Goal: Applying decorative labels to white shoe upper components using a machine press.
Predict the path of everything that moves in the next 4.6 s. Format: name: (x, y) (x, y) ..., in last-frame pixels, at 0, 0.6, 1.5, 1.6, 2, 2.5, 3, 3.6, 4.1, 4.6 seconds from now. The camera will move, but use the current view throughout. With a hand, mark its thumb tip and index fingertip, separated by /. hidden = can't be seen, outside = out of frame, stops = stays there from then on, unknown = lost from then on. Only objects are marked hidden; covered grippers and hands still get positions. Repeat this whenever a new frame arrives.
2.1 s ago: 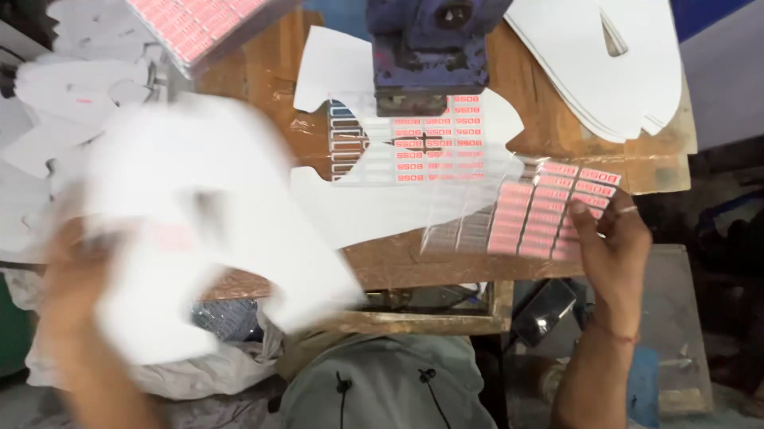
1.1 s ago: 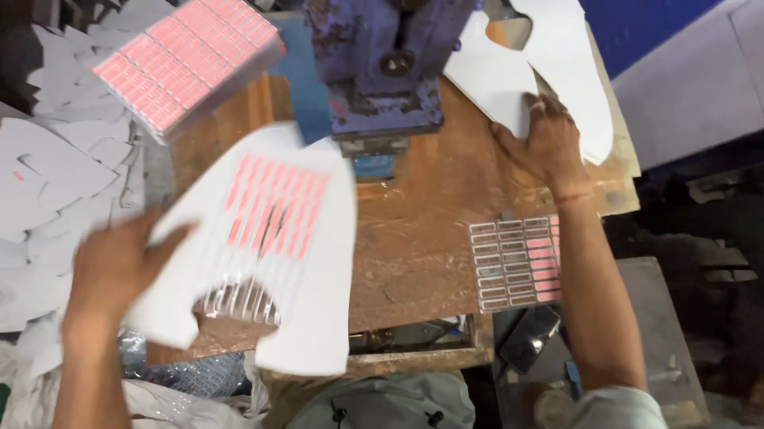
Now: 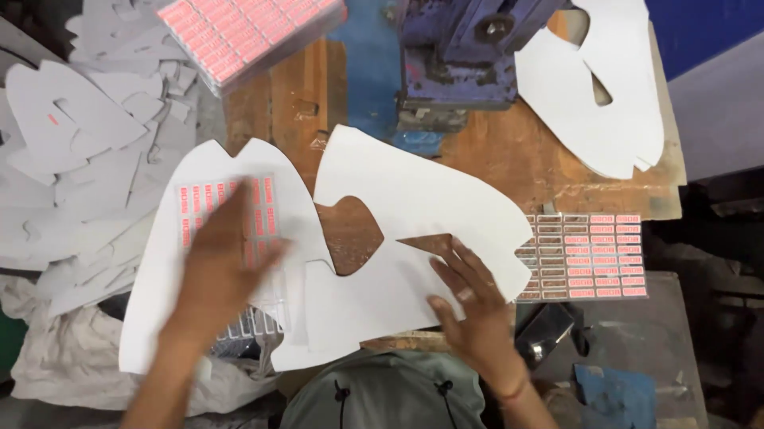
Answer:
white shoe upper piece: (227, 250) (240, 250) (240, 250) (240, 250) (240, 250) (240, 250) (240, 250) (251, 254) (347, 314) (408, 244)
white shoe upper piece: (412, 244) (420, 172) (415, 171) (419, 168) (430, 168) (427, 172) (431, 170) (221, 243) stops
clear sheet of red BOSS labels: (579, 256) (579, 256) (603, 273) (608, 291) (434, 175) (437, 149) (440, 146) (212, 243) stops
clear sheet of red BOSS labels: (233, 256) (239, 249) (239, 249) (239, 249) (239, 249) (239, 249) (239, 249) (255, 256) (363, 330) (387, 272)
left hand: (286, 246)/(248, 188) (365, 162)/(348, 115) (390, 163)/(378, 114) (404, 178)/(391, 126) (419, 213)/(402, 144) (395, 167)/(390, 150) (395, 166)/(391, 148) (271, 209)/(254, 162) (333, 333)/(347, 243) (375, 235)/(391, 216)
right hand: (424, 302)/(427, 268) (408, 208)/(424, 165) (637, 276)/(667, 277) (631, 285)/(665, 277) (483, 176)/(502, 147) (483, 153)/(509, 124) (484, 153)/(510, 125) (503, 204)/(516, 179) (420, 315)/(437, 233) (434, 229)/(432, 220)

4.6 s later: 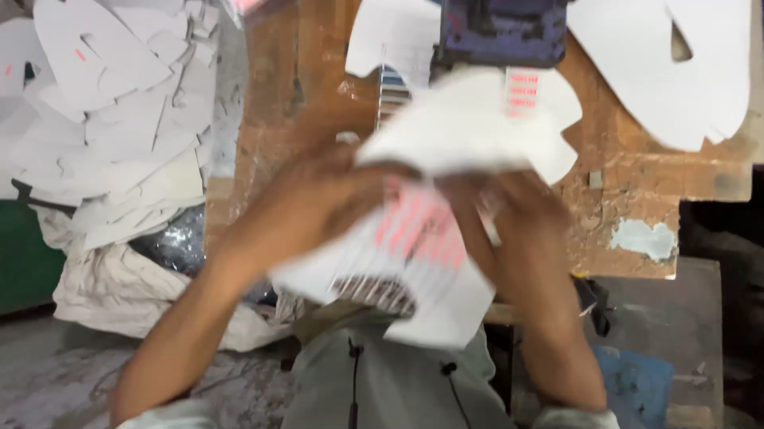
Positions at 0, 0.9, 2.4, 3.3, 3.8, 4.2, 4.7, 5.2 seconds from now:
white shoe upper piece: (424, 214) (101, 158) hidden hidden hidden hidden hidden hidden
white shoe upper piece: (671, 57) (671, 57) (424, 177) (444, 146) (453, 140) (442, 140) stops
clear sheet of red BOSS labels: (400, 244) (584, 226) (605, 226) (658, 259) (455, 126) (455, 107) stops
left hand: (388, 203)/(408, 183) (256, 173)/(236, 135) (380, 190)/(359, 127) (405, 152)/(388, 94) (434, 178)/(434, 120) (434, 189)/(431, 134) (431, 171)/(423, 117) (430, 172)/(424, 117)
right hand: (454, 200)/(452, 189) (658, 208)/(713, 189) (411, 226)/(438, 171) (705, 274)/(719, 280) (514, 147)/(534, 115) (518, 131)/(543, 94) stops

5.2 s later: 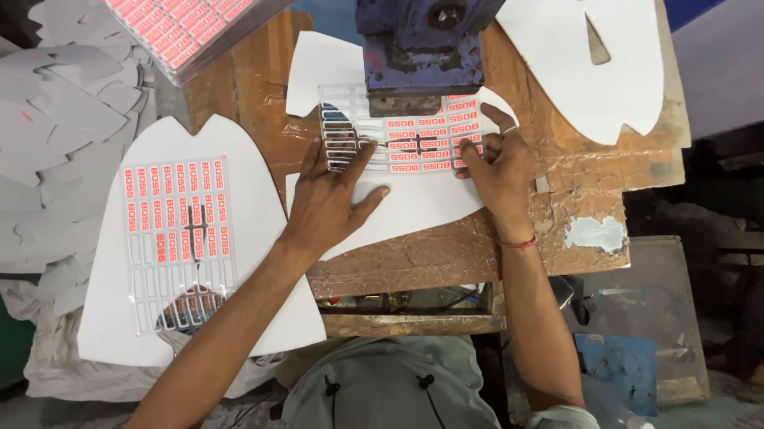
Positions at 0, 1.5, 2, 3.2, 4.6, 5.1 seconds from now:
white shoe upper piece: (197, 238) (303, 233) (59, 101) stops
white shoe upper piece: (394, 157) (414, 132) (397, 162) (202, 242) stops
white shoe upper piece: (593, 54) (593, 54) (587, 59) (383, 167) (400, 164) (400, 151)
clear sheet of red BOSS labels: (181, 242) (479, 269) (551, 224) (551, 224) (612, 249) (402, 139)
clear sheet of red BOSS labels: (401, 131) (181, 245) stops
left hand: (386, 192)/(371, 141) (272, 199)/(263, 161) (320, 102)/(300, 56) (348, 175)/(318, 120) (358, 161)/(340, 114) (395, 186)/(386, 135)
right hand: (465, 145)/(483, 110) (538, 243)/(537, 239) (539, 111)/(586, 80) (380, 212)/(395, 161) (652, 264)/(670, 266) (455, 149)/(472, 111)

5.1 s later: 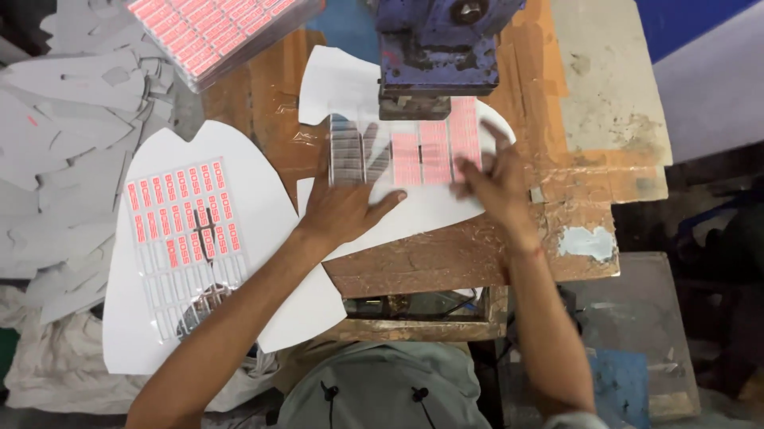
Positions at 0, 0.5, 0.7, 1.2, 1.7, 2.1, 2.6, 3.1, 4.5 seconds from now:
white shoe upper piece: (209, 244) (209, 244) (209, 244) (209, 244) (209, 244) (204, 318) (378, 237) (203, 252) (19, 167)
white shoe upper piece: (403, 161) (398, 161) (400, 158) (401, 160) (403, 162) (403, 162) (403, 162) (403, 162) (350, 247)
clear sheet of red BOSS labels: (406, 149) (402, 132) (405, 132) (408, 129) (408, 135) (408, 135) (408, 135) (408, 135) (308, 251)
clear sheet of red BOSS labels: (191, 250) (191, 250) (191, 250) (191, 250) (191, 250) (187, 336) (368, 244) (551, 214) (572, 198)
left hand: (396, 196)/(388, 146) (388, 184)/(374, 142) (388, 186)/(374, 143) (388, 187)/(376, 143) (340, 192)/(337, 145) (185, 320)/(149, 241) (353, 182)/(345, 193) (112, 267)/(94, 260) (288, 191)/(296, 172)
right hand: (454, 160)/(470, 124) (452, 143)/(470, 105) (452, 143)/(470, 106) (454, 142)/(468, 113) (466, 161)/(484, 123) (454, 314)/(450, 271) (387, 203)/(400, 204) (597, 219)/(610, 214) (354, 198)/(356, 184)

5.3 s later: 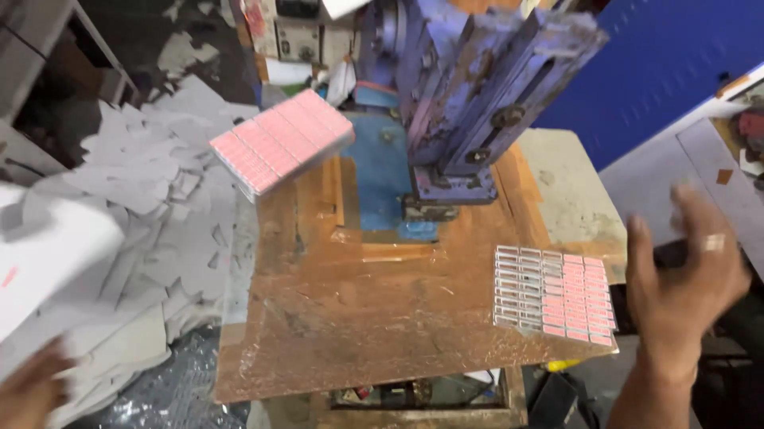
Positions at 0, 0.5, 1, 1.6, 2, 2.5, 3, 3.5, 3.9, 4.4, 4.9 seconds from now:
white shoe upper piece: (42, 256) (61, 253) stops
white shoe upper piece: hidden outside (515, 140) (413, 314) (407, 261) (405, 271) (414, 267) (421, 271) (414, 264) (402, 268) (406, 251)
clear sheet of red BOSS labels: (555, 294) (555, 294) (555, 294) (555, 294) (555, 294) (555, 294) (555, 294) (570, 289) (610, 319) (601, 348) (409, 306)
left hand: (73, 358)/(71, 333) (322, 311)/(314, 283) (293, 310)/(279, 276) (376, 331)/(354, 278) (380, 279)/(353, 228) (354, 279)/(335, 241) (408, 269)/(393, 222) (415, 275)/(404, 237) (405, 279)/(395, 242) (402, 283)/(412, 247) (418, 281)/(421, 245)
right hand: (633, 224)/(671, 198) outside (674, 151)/(692, 155) (398, 363)/(418, 311) (406, 293)/(408, 257) (405, 298)/(415, 264) (452, 306)/(468, 295) (590, 313)/(640, 293) (631, 311)/(651, 306) (631, 327)/(621, 311) (476, 302)/(475, 267)

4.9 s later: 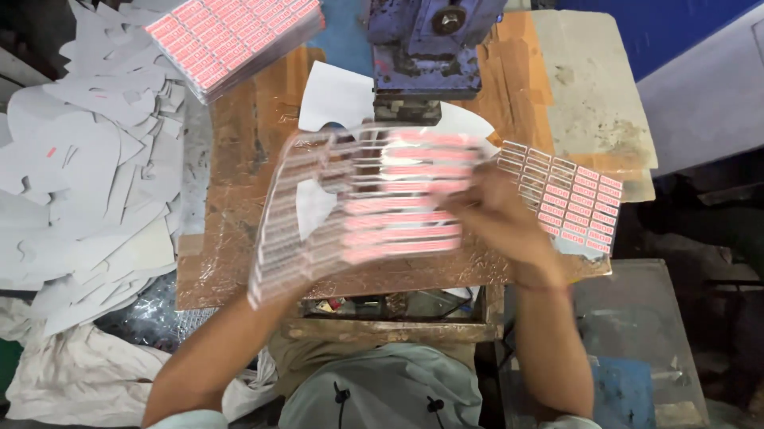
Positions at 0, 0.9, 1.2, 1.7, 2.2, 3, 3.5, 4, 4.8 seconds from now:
white shoe upper piece: (388, 149) (389, 170) (390, 171) (390, 166) (389, 167) (389, 165) (391, 162) (390, 169) (376, 168)
clear sheet of red BOSS labels: (364, 209) (381, 111) (383, 112) (385, 109) (388, 124) (396, 125) (395, 121) (396, 129) (381, 134)
left hand: (402, 183)/(405, 142) (391, 189)/(377, 138) (384, 193)/(366, 137) (378, 193)/(361, 129) (370, 184)/(344, 119) (368, 171)/(344, 117) (368, 171)/(344, 116) (364, 173)/(343, 119) (404, 330)/(407, 303)
right hand: (451, 205)/(454, 165) (422, 139)/(439, 123) (415, 142)/(430, 126) (424, 143)/(431, 129) (431, 144)/(440, 120) (441, 141)/(450, 119) (439, 141)/(449, 121) (438, 147)/(449, 122) (390, 353)/(390, 323)

